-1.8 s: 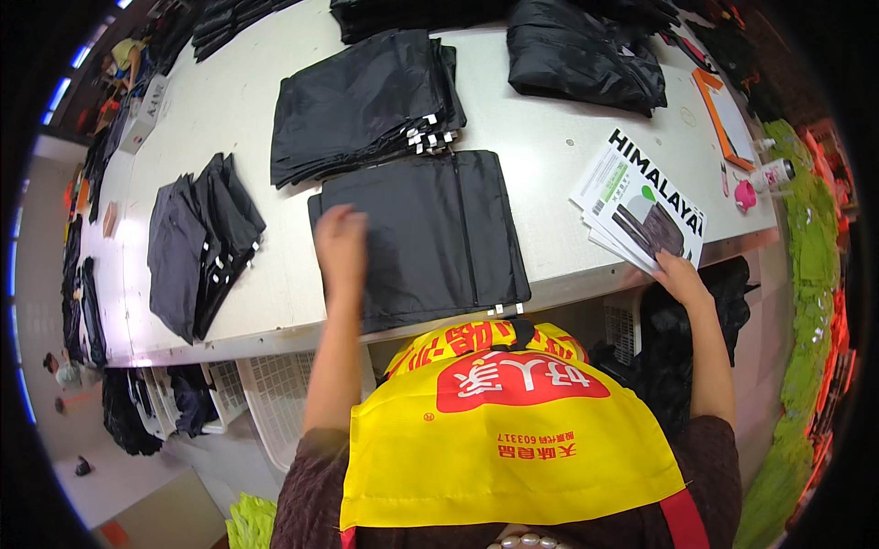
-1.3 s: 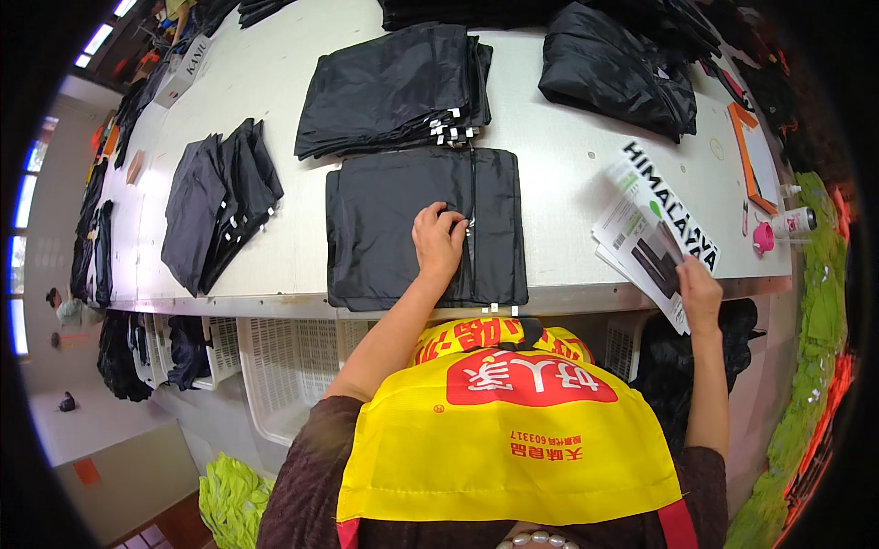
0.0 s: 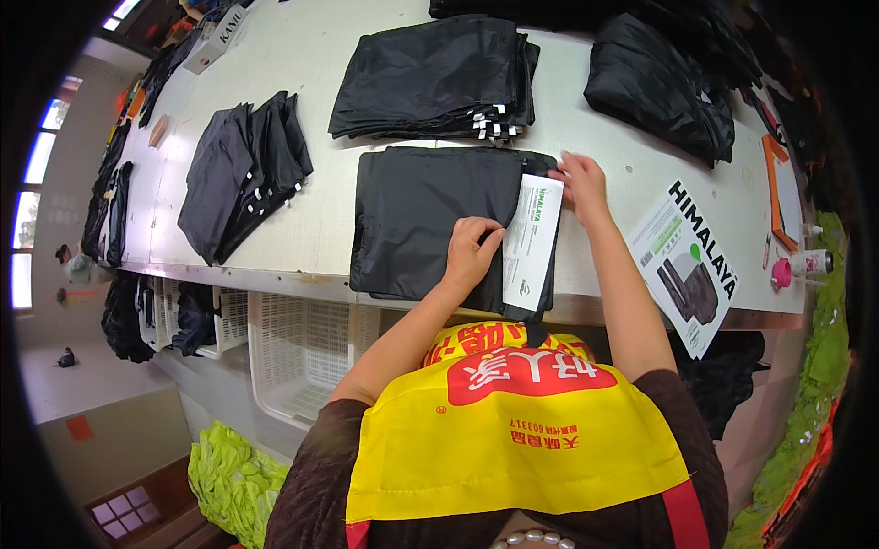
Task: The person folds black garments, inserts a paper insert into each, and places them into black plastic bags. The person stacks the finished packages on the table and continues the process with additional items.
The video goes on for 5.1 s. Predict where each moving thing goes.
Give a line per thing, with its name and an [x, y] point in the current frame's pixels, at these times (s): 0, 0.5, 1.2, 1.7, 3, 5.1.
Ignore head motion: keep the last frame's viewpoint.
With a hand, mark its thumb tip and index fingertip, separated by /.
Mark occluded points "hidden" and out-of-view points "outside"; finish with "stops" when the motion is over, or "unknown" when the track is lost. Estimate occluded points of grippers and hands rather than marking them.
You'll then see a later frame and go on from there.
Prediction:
black zippered bag: [453, 226] [450, 225] [446, 225] [445, 223] [221, 192] [221, 192]
HIMALAYA paper insert: [532, 242] [523, 223] [519, 205] [506, 198] hidden hidden
HIMALAYA paper insert: [681, 266] [681, 266] [681, 266] [681, 266] [690, 260] [555, 265]
left hand: [499, 234]/[496, 230] [500, 222]/[502, 205] [516, 235]/[522, 206] [498, 212]/[495, 186] [313, 182]/[312, 174] [500, 243]/[496, 239]
right hand: [564, 153]/[564, 156] [537, 199]/[526, 202] [557, 188]/[559, 199] [532, 238]/[564, 207] [684, 345]/[702, 315] [578, 207]/[577, 206]

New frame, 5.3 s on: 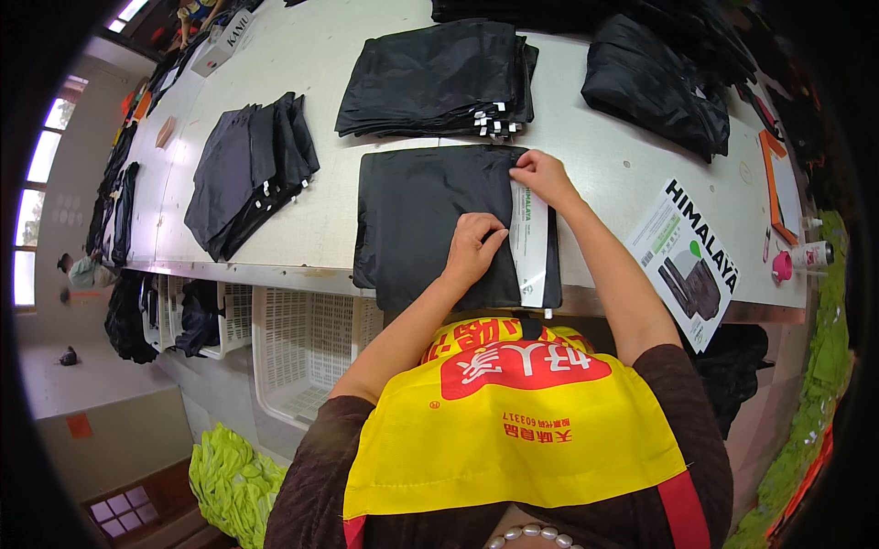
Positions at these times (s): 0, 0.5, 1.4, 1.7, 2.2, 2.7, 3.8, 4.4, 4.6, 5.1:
black zippered bag: [460, 229] [450, 224] [449, 224] [450, 221] [322, 194] [235, 178] stops
HIMALAYA paper insert: [530, 236] [511, 220] [516, 258] hidden hidden hidden hidden hidden hidden hidden
HIMALAYA paper insert: [684, 264] [684, 264] [684, 264] [684, 264] [684, 264] [687, 257] [716, 195] [573, 256] [553, 252] [509, 236]
left hand: [502, 235]/[498, 230] [493, 226]/[491, 216] [512, 224]/[507, 198] [442, 272]/[446, 312] [299, 236]/[305, 232] [253, 192]/[258, 194] [468, 210]/[463, 208] [467, 212]/[464, 209] [477, 220]/[473, 216] [480, 225]/[477, 224]
right hand: [516, 170]/[521, 168] [534, 197]/[517, 206] [529, 230]/[554, 215] [519, 251]/[516, 258] [519, 259]/[509, 235] [683, 339]/[706, 305] [751, 280]/[751, 266] [633, 230]/[623, 224] [584, 208]/[577, 203] [541, 193]/[539, 193]

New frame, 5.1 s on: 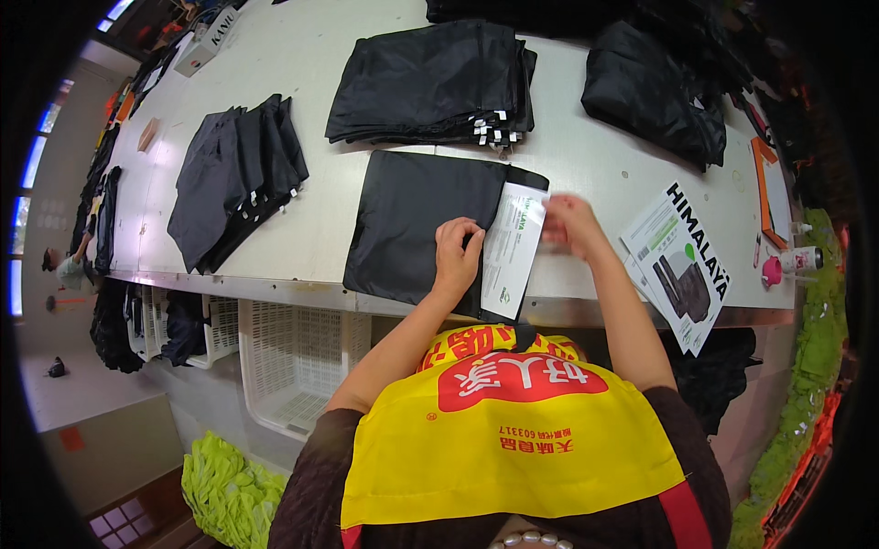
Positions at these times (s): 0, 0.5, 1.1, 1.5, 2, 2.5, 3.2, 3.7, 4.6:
black zippered bag: [437, 233] [445, 229] [448, 231] [448, 229] [401, 247] [198, 189] [216, 180] stops
HIMALAYA paper insert: [512, 250] [505, 230] [515, 236] hidden hidden hidden hidden hidden hidden
stack of HIMALAYA paper inserts: [676, 268] [676, 268] [676, 268] [676, 268] [676, 268] [676, 268] [674, 265] [691, 257] [613, 199]
left hand: [480, 235]/[476, 234] [484, 224]/[483, 201] [509, 254]/[504, 208] [452, 254]/[457, 267] [400, 285]/[384, 264] [201, 214]/[202, 214] [505, 212]/[513, 198] [631, 228]/[630, 205] [544, 202]/[537, 185]
right hand: [541, 203]/[539, 202] [501, 227]/[511, 220] [543, 217]/[546, 225] [521, 258]/[533, 243] [500, 287]/[499, 268] [602, 275]/[604, 264] [707, 319]/[700, 325] [698, 313]/[682, 309] [647, 280]/[649, 261]

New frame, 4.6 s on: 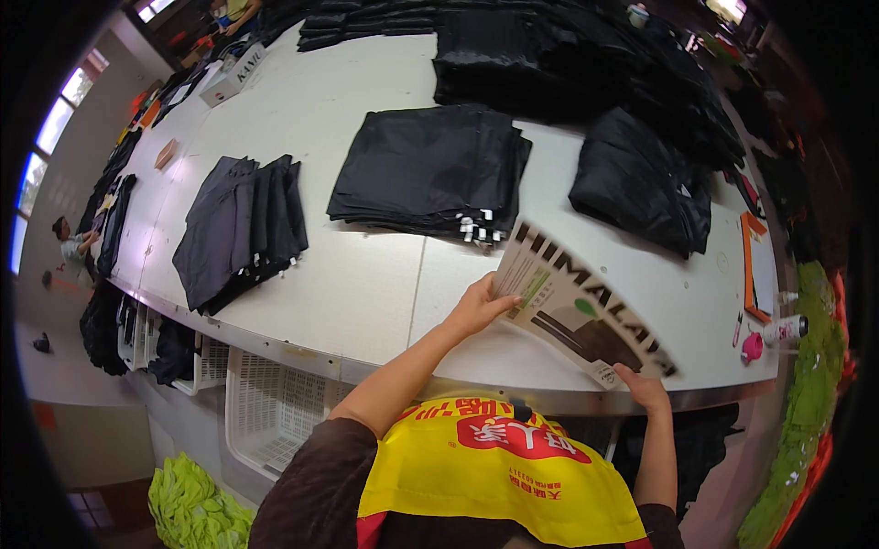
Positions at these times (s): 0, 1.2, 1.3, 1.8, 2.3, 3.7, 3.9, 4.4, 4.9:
black zippered bag: [222, 233] [222, 233] [222, 233] [222, 233] [222, 233] [228, 207] [238, 213] [411, 276] [411, 276]
stack of HIMALAYA paper inserts: [580, 305] [407, 178] [390, 181] [358, 106] [366, 81] stops
stack of black bags with white tags: [430, 172] [420, 180] [403, 184] [366, 113] [376, 93] stops
left hand: [519, 299]/[515, 281] [361, 188]/[337, 165] [349, 179]/[330, 152] [304, 252]/[299, 240] [230, 290]/[240, 289] [227, 255]/[225, 265] [247, 263]/[253, 273] [434, 329]/[452, 353] [577, 298]/[574, 293]
right hand: [614, 370]/[619, 352] [469, 205]/[471, 216] [432, 219]/[430, 226] [369, 132]/[373, 138] [310, 135]/[321, 148] [624, 216]/[617, 185] [620, 213]/[617, 192] [611, 216]/[607, 194] [663, 179]/[684, 161]

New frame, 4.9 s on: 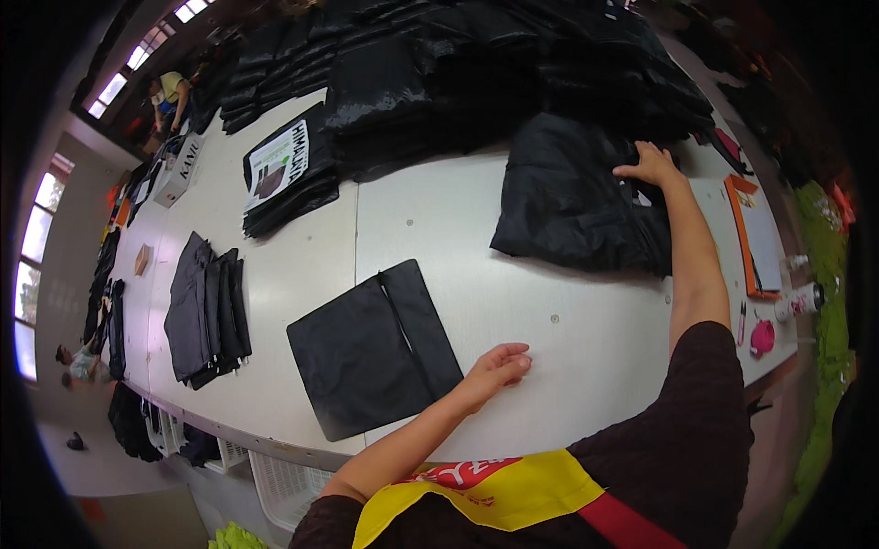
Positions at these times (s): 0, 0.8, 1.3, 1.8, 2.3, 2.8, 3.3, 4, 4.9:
black zippered bag: [374, 349] [374, 349] [374, 349] [374, 349] [374, 349] [374, 349] [374, 349] [374, 350] [389, 312]
folded black garment: [584, 196] [519, 330] [514, 346] [519, 344] [526, 344] [524, 385] [540, 425] [567, 427] [516, 410]
left hand: [525, 362]/[527, 350] [490, 383]/[444, 367] [474, 405]/[457, 373] [461, 383]/[486, 378] [474, 366]/[489, 359] [498, 448]/[500, 437] [511, 454]/[516, 436] [390, 358]/[383, 356] [386, 417]/[386, 416]
right hand: [617, 175]/[639, 141] [565, 329]/[578, 321] [500, 382]/[499, 351] [519, 364]/[516, 348] [519, 370]/[515, 357] [550, 368]/[576, 322] [510, 454]/[532, 397] [543, 446]/[551, 394] [492, 434]/[505, 377]

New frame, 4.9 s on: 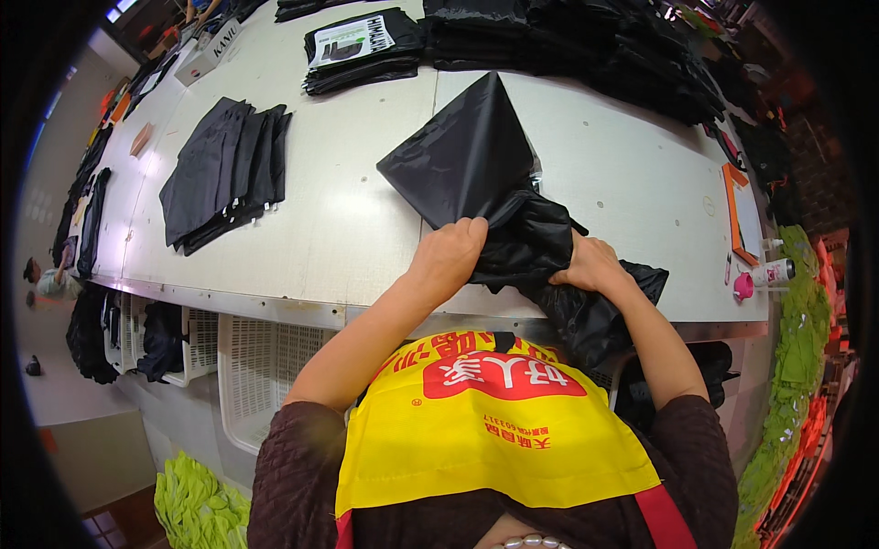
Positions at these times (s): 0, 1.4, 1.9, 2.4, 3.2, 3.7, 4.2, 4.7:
black zippered bag: [464, 165] [500, 134] [479, 133] [481, 135] [532, 132] [538, 158] [519, 182] [540, 168]
HIMALAYA paper insert: hidden hidden hidden hidden hidden [496, 183] [481, 204] [501, 189]
folded black garment: [566, 274] [576, 254] [551, 265] [548, 282] [543, 281] [548, 285] [552, 285] [547, 262]
left hand: [469, 242]/[473, 236] [518, 213]/[517, 203] [510, 192]/[514, 176] [544, 160]/[541, 158] [493, 227]/[486, 188] [484, 268]/[480, 263] [501, 311]/[488, 311] [498, 264]/[492, 275]
right hand: [555, 282]/[567, 233] [565, 247]/[580, 218] [535, 250]/[553, 215] [527, 246]/[548, 206] [546, 228]/[561, 205] [561, 219]/[566, 204] [553, 202]/[558, 187] [556, 193]/[564, 181]

